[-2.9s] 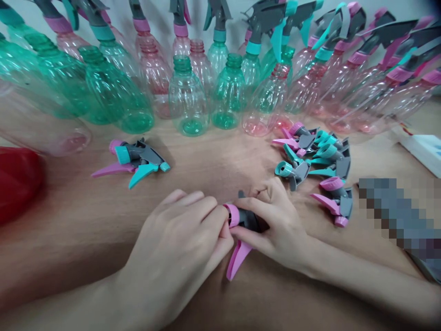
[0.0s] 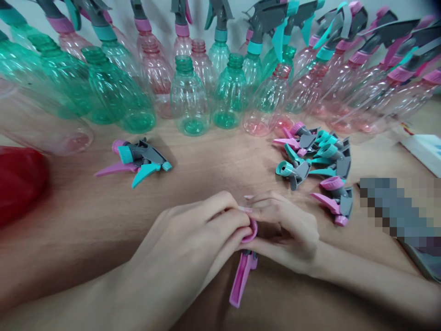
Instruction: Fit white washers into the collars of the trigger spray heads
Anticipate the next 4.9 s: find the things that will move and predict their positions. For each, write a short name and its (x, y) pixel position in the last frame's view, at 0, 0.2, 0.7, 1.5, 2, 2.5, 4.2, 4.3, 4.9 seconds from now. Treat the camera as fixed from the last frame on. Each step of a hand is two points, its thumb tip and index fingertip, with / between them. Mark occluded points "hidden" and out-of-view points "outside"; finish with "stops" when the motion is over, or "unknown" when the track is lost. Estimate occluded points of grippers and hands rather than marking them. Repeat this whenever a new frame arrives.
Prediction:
pink and grey trigger spray head: (247, 246) (247, 245) (249, 244) (248, 246) (236, 253) (153, 185) (178, 157) stops
white washer: hidden (248, 226) (253, 227) (251, 227) (239, 238) hidden hidden hidden hidden
teal and grey trigger spray head: (294, 172) (294, 172) (294, 172) (294, 172) (294, 172) (294, 172) (235, 206) (235, 207) (232, 218)
white washer: hidden hidden hidden hidden hidden hidden (230, 219) (229, 219) (226, 230)
right hand: (238, 244)/(243, 221) (240, 245)/(245, 220) (242, 244)/(247, 216) (246, 246)/(255, 222) (234, 264)/(243, 224) (298, 194)/(301, 183) (238, 231)/(235, 214) (235, 234)/(233, 217) (225, 241)/(222, 214)

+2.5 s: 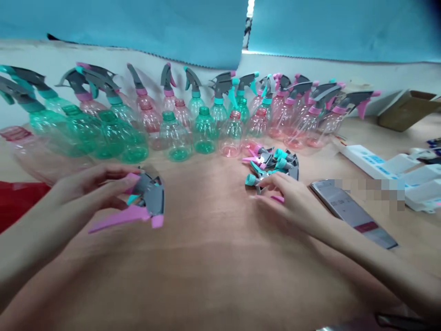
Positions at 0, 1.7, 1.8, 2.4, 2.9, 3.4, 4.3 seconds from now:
pink and grey trigger spray head: (146, 200) (167, 180) stops
teal and grey trigger spray head: (258, 182) (217, 217) (217, 218) (214, 227) (215, 228) (221, 216) (234, 206)
white washer: hidden (205, 221) (204, 221) (201, 229) (201, 229) (207, 217) (218, 203)
right hand: (254, 197)/(258, 189) (210, 228)/(209, 216) (208, 231)/(207, 219) (202, 240)/(199, 218) (200, 242)/(198, 223) (208, 223)/(205, 211) (217, 206)/(214, 195)

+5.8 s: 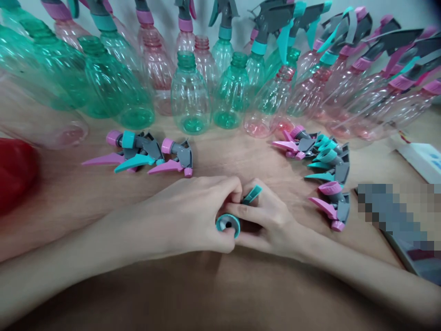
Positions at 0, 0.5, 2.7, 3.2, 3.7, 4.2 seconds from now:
teal and grey trigger spray head: (236, 218) (235, 238) (237, 223) (236, 233) (236, 227) (235, 229)
white washer: (227, 225) (223, 244) (230, 231) stops
right hand: (225, 233)/(222, 217) (219, 274)/(224, 245) (222, 249)/(230, 227) (222, 258)/(227, 238) (223, 249)/(234, 236) (222, 252)/(234, 237)

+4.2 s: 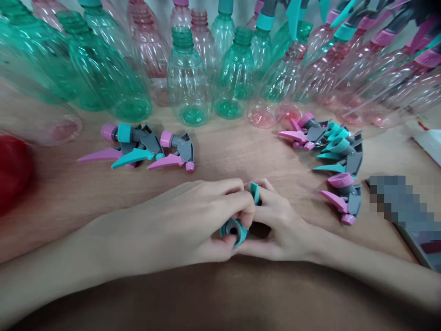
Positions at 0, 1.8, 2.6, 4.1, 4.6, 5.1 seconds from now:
teal and grey trigger spray head: (241, 225) (250, 200) (256, 209) (252, 201) stops
white washer: (233, 229) hidden (247, 217) (244, 208) stops
right hand: (228, 250)/(239, 233) (228, 259)/(230, 236) (234, 244)/(236, 209) (230, 234)/(233, 202) (231, 227)/(237, 202) (229, 230)/(237, 201)

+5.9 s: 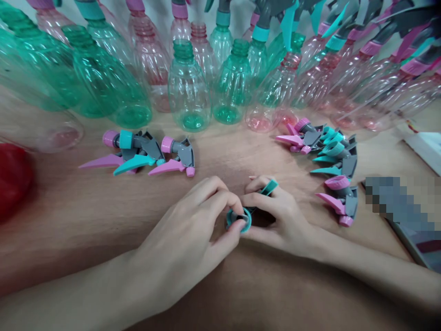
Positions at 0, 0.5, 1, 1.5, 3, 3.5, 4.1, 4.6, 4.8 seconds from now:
teal and grey trigger spray head: (249, 214) (251, 217) (251, 226) (255, 210) (249, 223) (252, 213) (256, 209) stops
white washer: (239, 219) (242, 219) (246, 220) (250, 220) (243, 229) (245, 220) (248, 215) stops
left hand: (234, 219)/(236, 222) (226, 217)/(229, 234) (244, 236)/(246, 253) (234, 231)/(252, 240) (237, 228)/(223, 242) (240, 222)/(231, 226) (242, 231)/(239, 234) (249, 231)/(234, 233) (245, 227)/(237, 226)
right hand: (234, 231)/(237, 215) (231, 234)/(233, 215) (235, 253)/(233, 219) (236, 246)/(236, 213) (230, 243)/(235, 223) (233, 236)/(239, 216) (237, 234)/(242, 211) (239, 230)/(241, 209) (240, 230)/(241, 210)

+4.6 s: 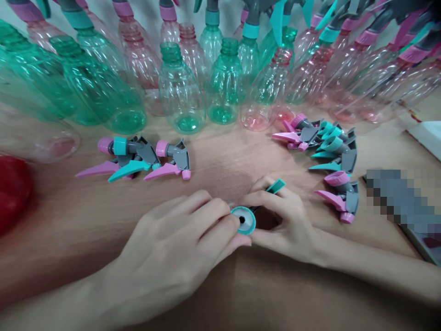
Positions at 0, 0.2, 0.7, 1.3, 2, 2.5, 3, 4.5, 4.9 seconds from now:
teal and grey trigger spray head: (251, 214) (251, 213) (251, 213) (250, 213) (247, 207) (136, 235) (108, 225) (103, 226) (103, 226)
white washer: (243, 221) (242, 219) (244, 219) (243, 219) (238, 211) hidden hidden hidden hidden
pink and grey trigger spray head: (342, 195) (342, 195) (342, 195) (342, 195) (342, 195) (342, 195) (338, 195) (265, 175) (237, 205)
left hand: (242, 235)/(229, 236) (238, 231)/(231, 229) (233, 236)/(243, 229) (232, 237)/(244, 233) (233, 241)/(239, 226) (126, 243)/(117, 226) (100, 241)/(102, 224) (203, 244)/(209, 250) (201, 219)/(204, 219)
right hand: (235, 233)/(236, 211) (235, 233)/(236, 213) (234, 233)/(235, 212) (234, 232)/(237, 212) (232, 219)/(234, 207) (112, 277)/(103, 201) (317, 197)/(325, 181) (250, 176)/(265, 174) (219, 219)/(220, 197)

